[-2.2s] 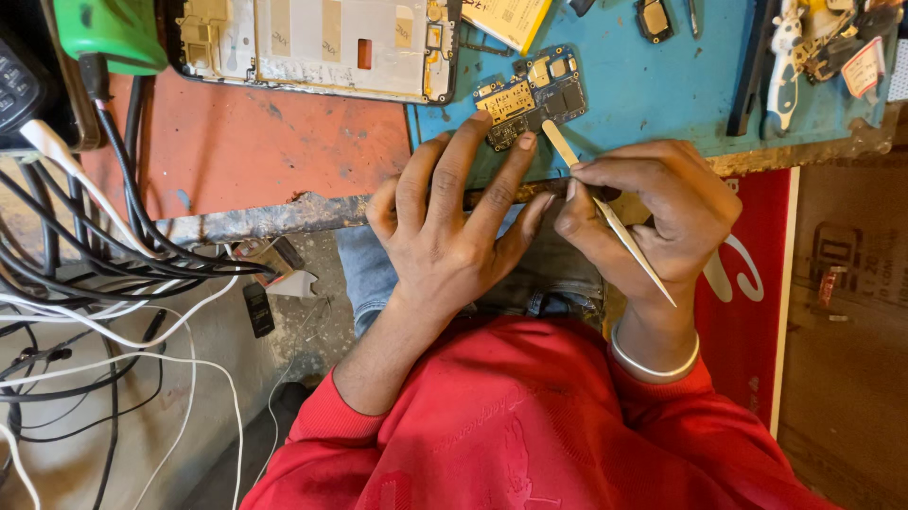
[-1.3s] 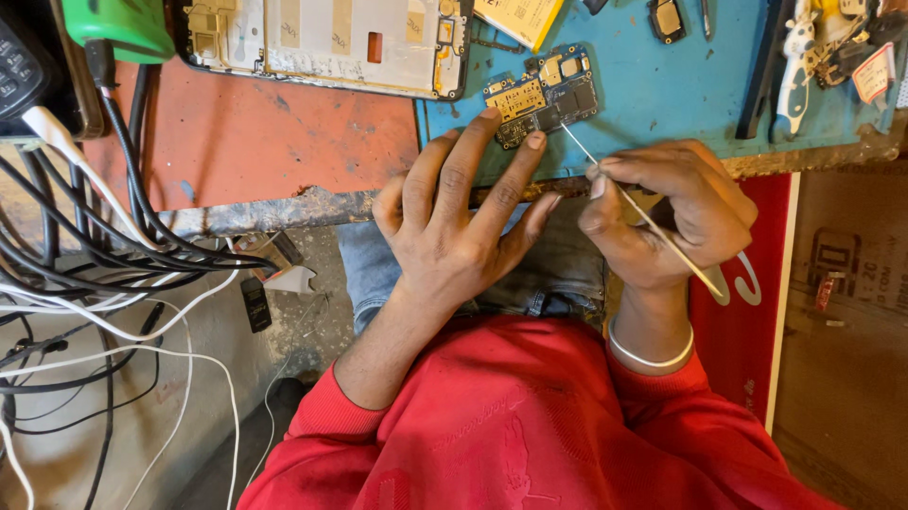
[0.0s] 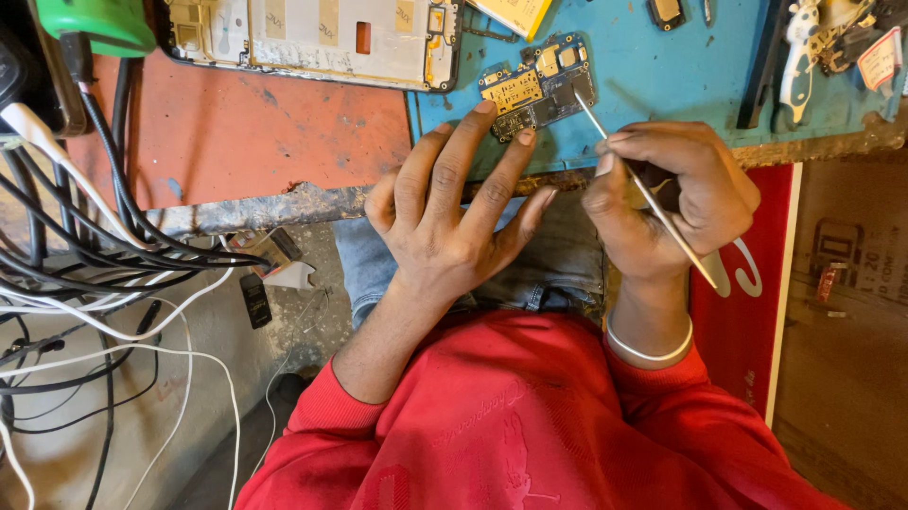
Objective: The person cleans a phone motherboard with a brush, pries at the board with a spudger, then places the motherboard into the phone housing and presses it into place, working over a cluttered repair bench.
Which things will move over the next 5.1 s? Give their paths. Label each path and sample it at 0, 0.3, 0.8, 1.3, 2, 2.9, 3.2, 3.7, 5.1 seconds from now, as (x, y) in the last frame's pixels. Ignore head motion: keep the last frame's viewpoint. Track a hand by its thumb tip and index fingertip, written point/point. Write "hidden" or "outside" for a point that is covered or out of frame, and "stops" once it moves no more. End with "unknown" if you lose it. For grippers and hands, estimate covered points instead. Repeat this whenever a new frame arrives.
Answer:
metal tweezers: (644, 191) (632, 196) (622, 187) (618, 188) (615, 189) (615, 186) (608, 187) (609, 188) (671, 174)
right hand: (595, 165)/(626, 139) (584, 168)/(614, 143) (578, 149)/(601, 141) (577, 156)/(597, 149) (571, 159)/(597, 150) (573, 147)/(593, 139) (571, 155)/(589, 147) (569, 152)/(587, 147) (632, 159)/(655, 132)

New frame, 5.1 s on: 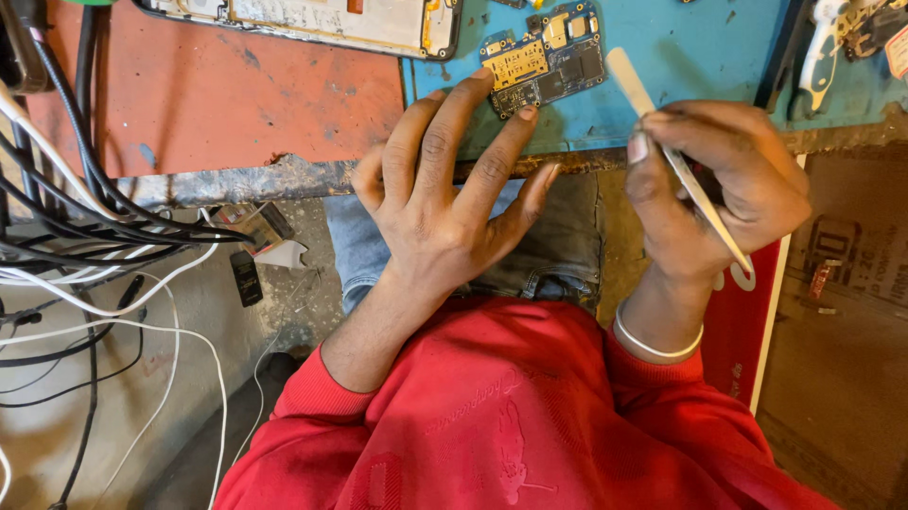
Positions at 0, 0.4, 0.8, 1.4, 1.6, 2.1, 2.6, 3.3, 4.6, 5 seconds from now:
metal tweezers: (677, 162) (735, 118) (735, 104) (735, 90) (736, 93) (733, 101) (733, 103) (731, 114) (188, 26) (185, 44)
white toothbrush: (823, 48) (823, 48) (823, 48) (823, 48) (823, 48) (823, 48) (823, 48) (823, 48) (823, 48) (843, 80)
left hand: (538, 156)/(522, 107) (539, 154)/(523, 108) (541, 156)/(524, 108) (544, 159)/(526, 111) (544, 159)/(526, 111) (543, 159)/(525, 112) (544, 158)/(527, 112) (536, 162)/(525, 111) (189, 116)/(138, 73) (311, 112)/(266, 91)
right hand: (637, 144)/(663, 117) (670, 106)/(666, 103) (653, 110)/(653, 93) (666, 97)/(652, 77) (670, 95)/(655, 77) (669, 102)/(655, 76) (672, 103)/(657, 75) (663, 106)/(660, 92) (800, 87)/(850, 40) (800, 109)/(836, 55)

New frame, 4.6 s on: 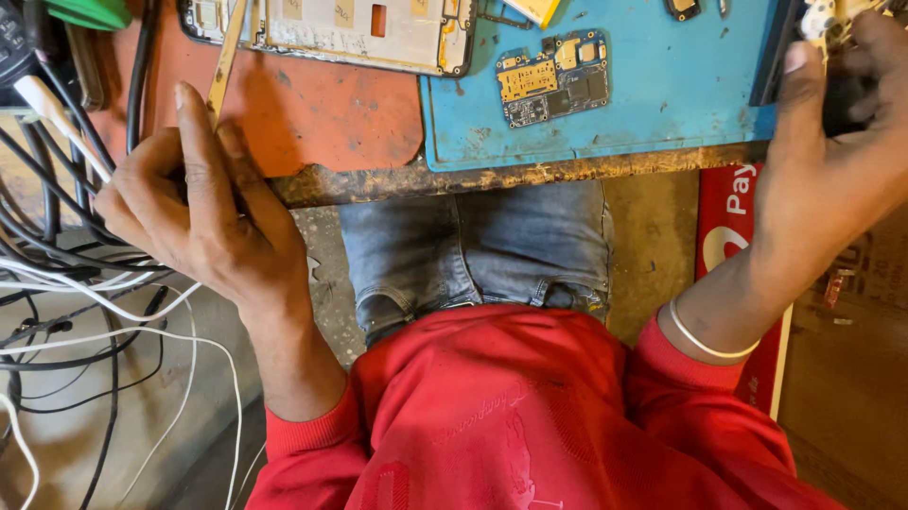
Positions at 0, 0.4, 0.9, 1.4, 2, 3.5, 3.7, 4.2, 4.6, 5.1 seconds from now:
white toothbrush: (820, 21) (837, 87) (581, 181) (634, 172) (641, 156) (575, 192) (574, 189) (575, 191) (603, 142) (592, 124)
left hand: (220, 132)/(177, 93) (333, 127)/(293, 107) (506, 132)/(485, 57) (513, 125)/(486, 55) (518, 124)/(488, 54) (513, 134)/(491, 51) (508, 135)/(490, 51) (510, 139)/(487, 56) (526, 125)/(492, 55) (522, 125)/(491, 49)
right hand: (798, 97)/(845, 52) (798, 116)/(829, 66) (585, 207)/(595, 171) (631, 192)/(639, 166) (611, 204)/(620, 164) (601, 210)/(605, 174) (599, 205)/(604, 169) (608, 203)/(614, 169) (613, 172)/(618, 141) (604, 164)/(612, 135)

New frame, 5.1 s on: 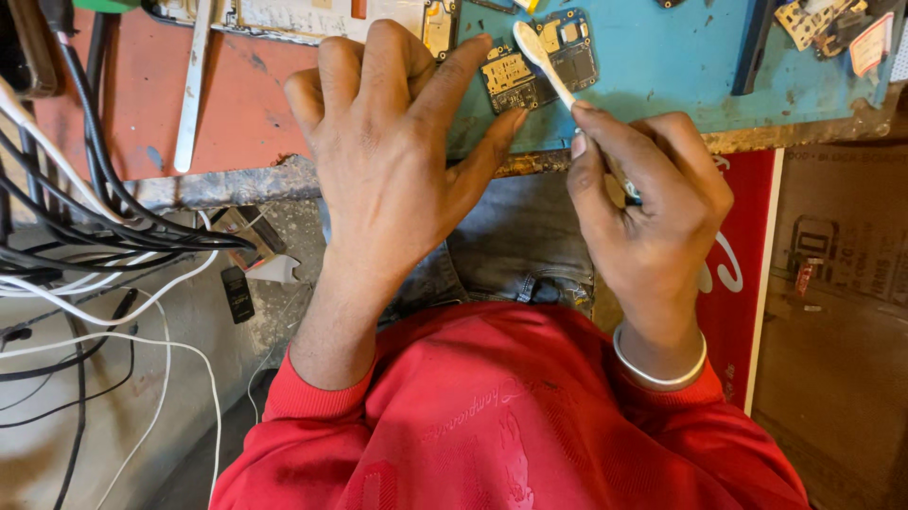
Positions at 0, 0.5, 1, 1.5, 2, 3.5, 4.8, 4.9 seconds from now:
blue phone motherboard: (539, 62) (539, 64) (576, 99) (537, 169) (541, 169) (564, 220) (599, 180) (602, 163)
white toothbrush: (579, 113) (602, 116) (693, 150) (625, 204) (622, 172) (692, 43) stops
left hand: (508, 116)/(476, 36) (510, 117)/(475, 42) (533, 139)/(518, 85) (493, 188)/(450, 190) (501, 186)/(460, 191) (521, 229)/(528, 174) (528, 222)/(537, 189) (516, 209)/(529, 175)
right hand: (590, 156)/(597, 126) (620, 152)/(632, 126) (686, 179)/(706, 159) (628, 221)/(647, 193) (628, 204)/(632, 169) (605, 240)/(619, 215) (648, 201)/(633, 204) (663, 180)/(637, 193)

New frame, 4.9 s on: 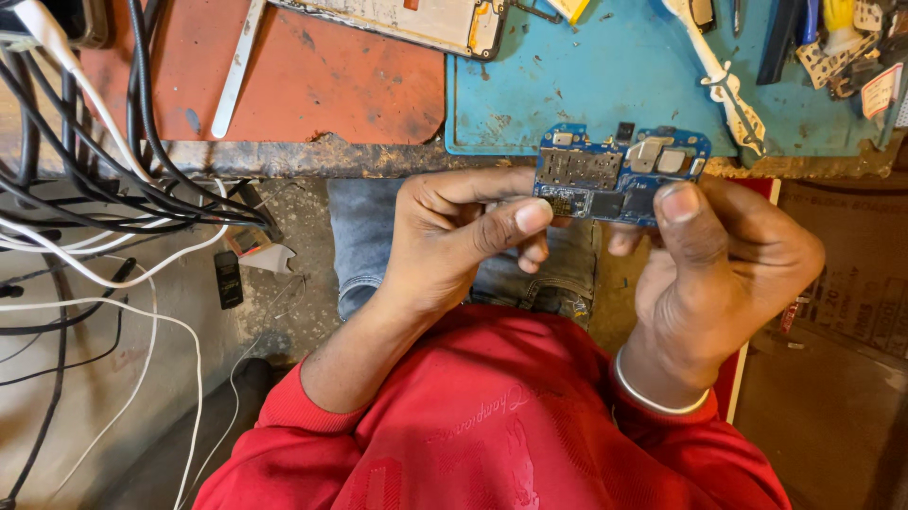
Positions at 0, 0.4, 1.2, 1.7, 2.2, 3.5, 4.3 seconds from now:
blue phone motherboard: (620, 176) (589, 123) (559, 90) (559, 84) (532, 95) (515, 113) (508, 115)
left hand: (531, 213)/(546, 181) (492, 175)/(513, 140) (481, 149)/(469, 88) (482, 152)/(466, 91) (507, 153)/(493, 93) (523, 157)/(526, 144) (520, 158)/(519, 145)
right hand: (680, 196)/(651, 208) (684, 135)/(629, 171) (641, 112)/(613, 162) (645, 91)/(610, 153) (606, 85)/(579, 82) (574, 99)/(566, 96) (566, 103)/(562, 97)

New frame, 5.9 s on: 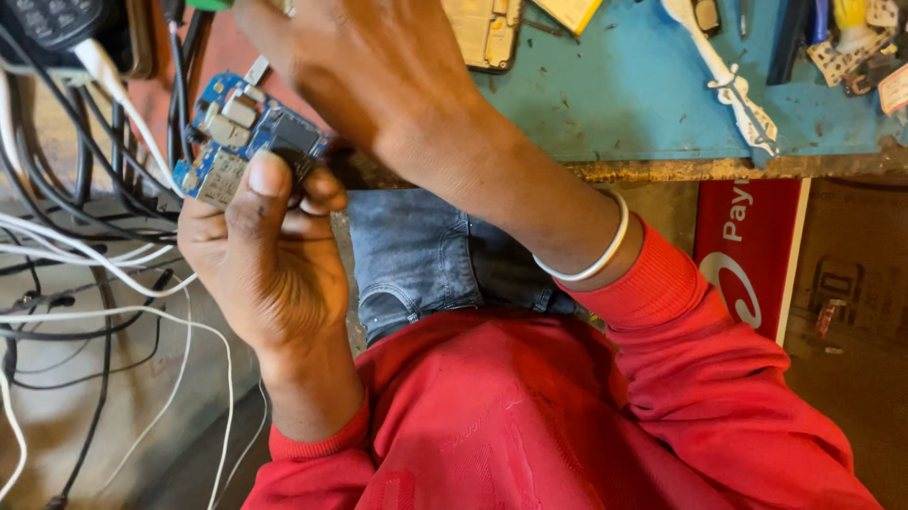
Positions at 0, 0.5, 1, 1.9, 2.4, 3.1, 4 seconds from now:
blue phone motherboard: (251, 142) (230, 150) (198, 171) (296, 87) (322, 86) (495, 91) (490, 83)
left hand: (258, 169)/(274, 160) (244, 178)/(248, 167) (239, 201)/(221, 174) (322, 99)/(291, 78) (349, 98)/(322, 86) (515, 106)/(496, 70) (509, 102)/(491, 66)
right hand: (294, 63)/(285, 22) (250, 60)/(243, 8) (394, 17)/outside (322, 451)/(297, 446) (360, 343)/(355, 332) (456, 276)/(476, 267) (345, 345)/(352, 341)

